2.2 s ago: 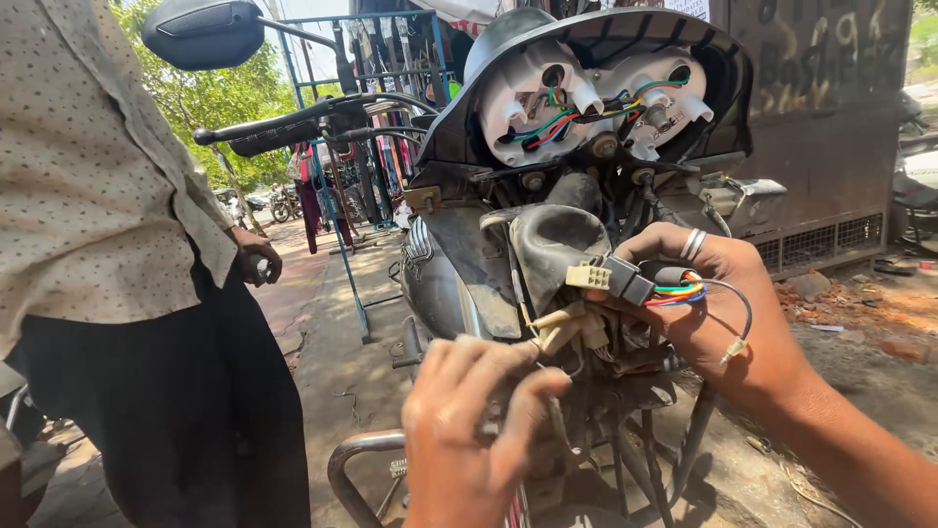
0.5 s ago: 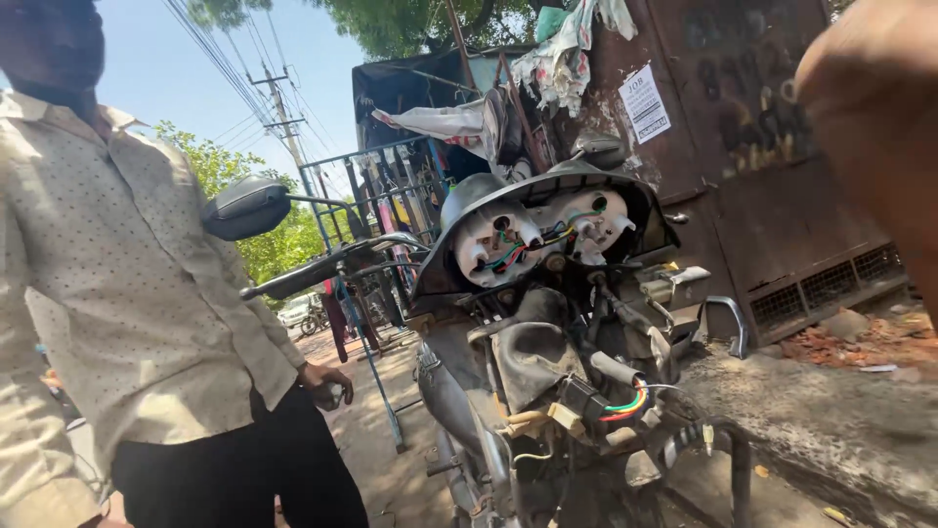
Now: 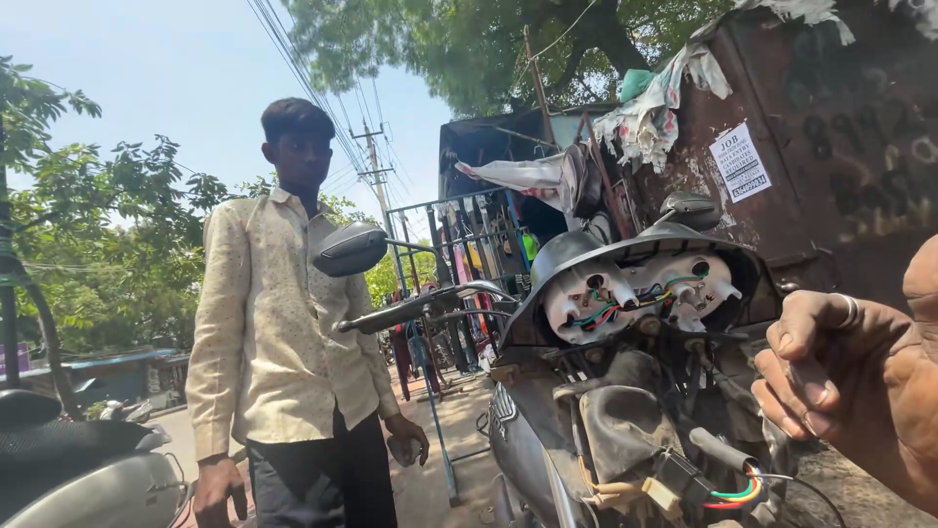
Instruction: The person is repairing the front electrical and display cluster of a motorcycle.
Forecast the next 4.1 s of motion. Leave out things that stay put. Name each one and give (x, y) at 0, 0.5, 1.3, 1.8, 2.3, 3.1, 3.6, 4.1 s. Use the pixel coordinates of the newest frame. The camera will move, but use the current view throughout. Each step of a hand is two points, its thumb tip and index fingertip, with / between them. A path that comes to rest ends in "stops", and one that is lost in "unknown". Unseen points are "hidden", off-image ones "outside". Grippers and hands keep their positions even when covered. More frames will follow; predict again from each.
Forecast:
wiring harness with connectors and coloured wires: (682, 481) (682, 481) (688, 492) (688, 472) (664, 419) (681, 431) (662, 387) (645, 414)

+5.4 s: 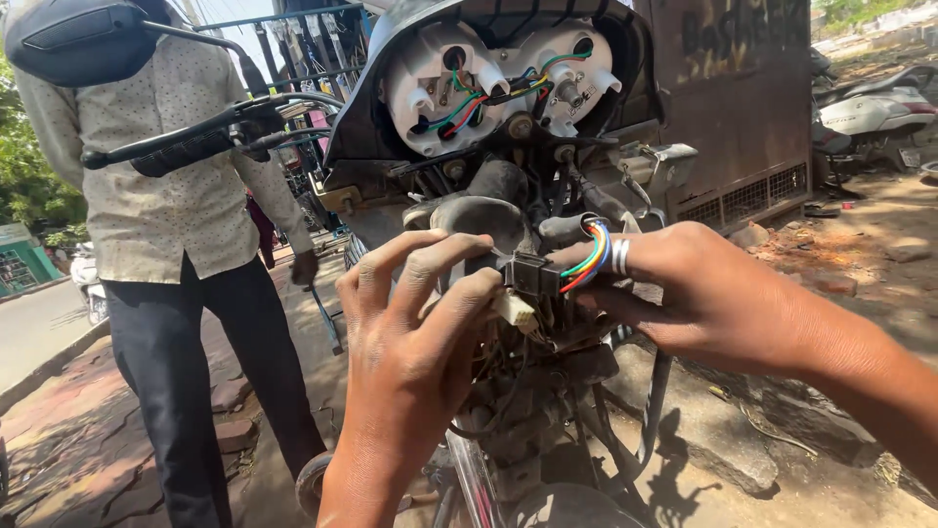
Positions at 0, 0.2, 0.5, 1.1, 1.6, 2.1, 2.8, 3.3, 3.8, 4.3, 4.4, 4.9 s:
wiring harness with connectors and coloured wires: (531, 276) (530, 283) (541, 324) (555, 255) (550, 278) (564, 290) (495, 305) (470, 296) (461, 298) (457, 312) (460, 317) (502, 318)
left hand: (492, 327)/(496, 285) (476, 311)/(481, 279) (515, 326)/(478, 269) (558, 283)/(547, 225) (552, 206)/(512, 230) (473, 352)/(476, 323) (455, 347)/(447, 321) (431, 319)/(436, 300) (407, 329)/(431, 310) (431, 340)/(429, 321) (436, 346)/(427, 323) (471, 363)/(471, 327)
right hand: (589, 321)/(551, 280) (608, 318)/(580, 290) (601, 398)/(566, 403) (570, 359)/(579, 314) (530, 356)/(540, 296) (558, 355)/(555, 324) (554, 380)/(527, 339) (551, 365)/(540, 318) (519, 370)/(495, 307) (510, 389)/(487, 335) (513, 398)/(490, 343) (535, 395)/(522, 346)

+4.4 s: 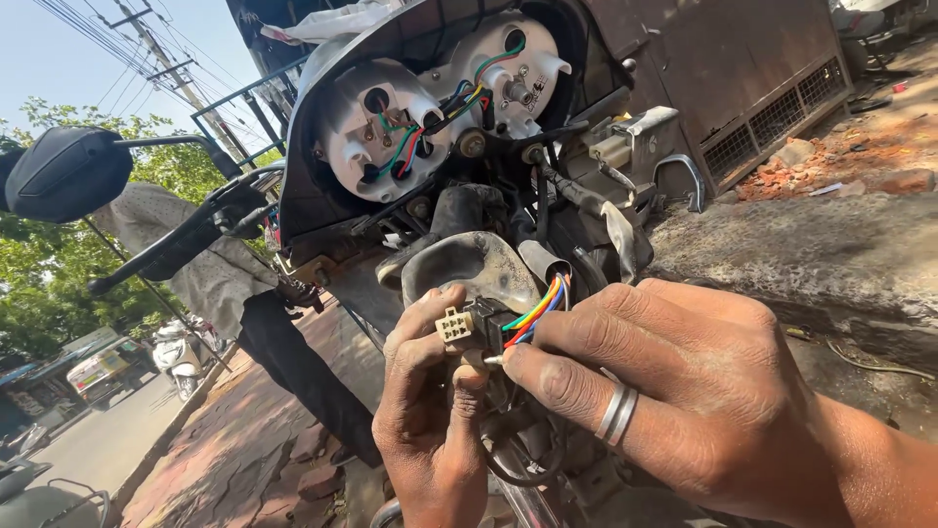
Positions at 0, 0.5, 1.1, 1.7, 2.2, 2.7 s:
wiring harness with connectors and coloured wires: (487, 329) (529, 317) (527, 299) (532, 300) (548, 297) (556, 303)
left hand: (473, 360)/(459, 339) (512, 368)/(502, 334) (502, 349)/(505, 314) (526, 350)/(527, 316) (538, 350)/(543, 322) (547, 346)/(554, 308)
right hand: (556, 399)/(518, 351) (583, 386)/(555, 342) (577, 363)/(552, 338) (560, 347)/(570, 325) (580, 356)/(592, 322) (587, 336)/(592, 322)

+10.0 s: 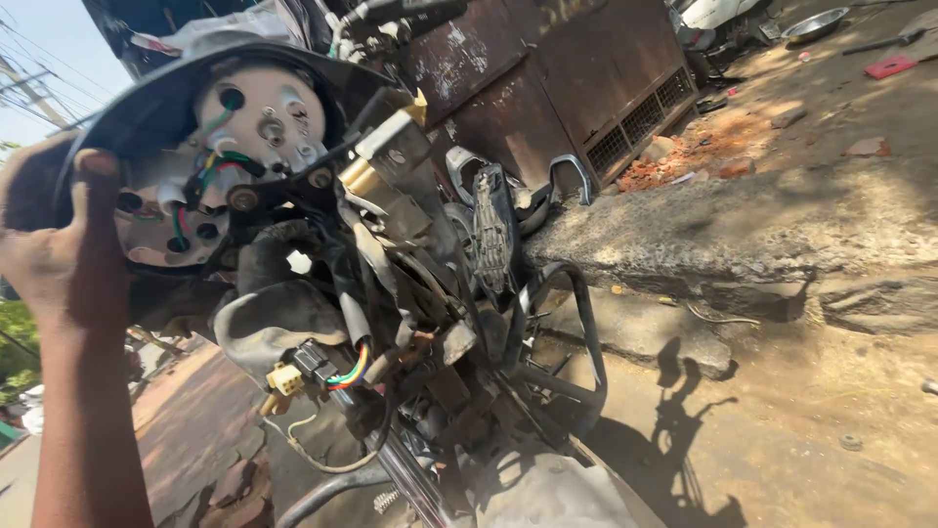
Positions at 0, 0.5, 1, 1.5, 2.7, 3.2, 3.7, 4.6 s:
motorcycle handlebar and instrument cluster assembly: (217, 161) (301, 191) (184, 167) (224, 174) (227, 149) stops
wiring harness with connectors and coloured wires: (315, 364) (315, 364) (315, 364) (315, 364) (355, 378) (348, 386) (339, 374) (361, 389)
left hand: (124, 155)/(107, 152) (205, 205)/(195, 181) (142, 211)/(165, 200) (145, 226)/(76, 195) (412, 297)/(351, 163) (389, 297)/(413, 219) (370, 282)/(428, 229) (375, 289)/(424, 241)
right hand: (802, 492)/(790, 468) (575, 486)/(602, 475) (564, 429)/(565, 407) (514, 372)/(499, 366) (494, 338)/(481, 326) (476, 316)/(463, 306) (441, 291)/(437, 310) (486, 351)/(473, 331)

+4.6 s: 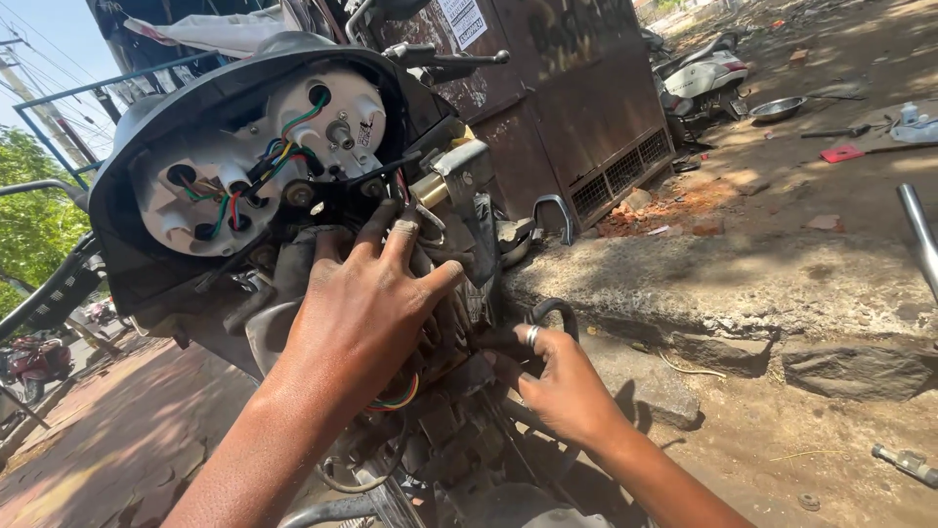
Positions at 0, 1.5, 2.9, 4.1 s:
wiring harness with connectors and coloured wires: (374, 389) (438, 376) (404, 340) (405, 318)
left hand: (404, 298)/(452, 259) (495, 334)/(465, 320) (429, 282)/(414, 245) (415, 232)/(391, 215)
right hand: (489, 363)/(477, 344) (513, 356)/(505, 334) (475, 268)/(461, 277) (469, 271)/(462, 274)

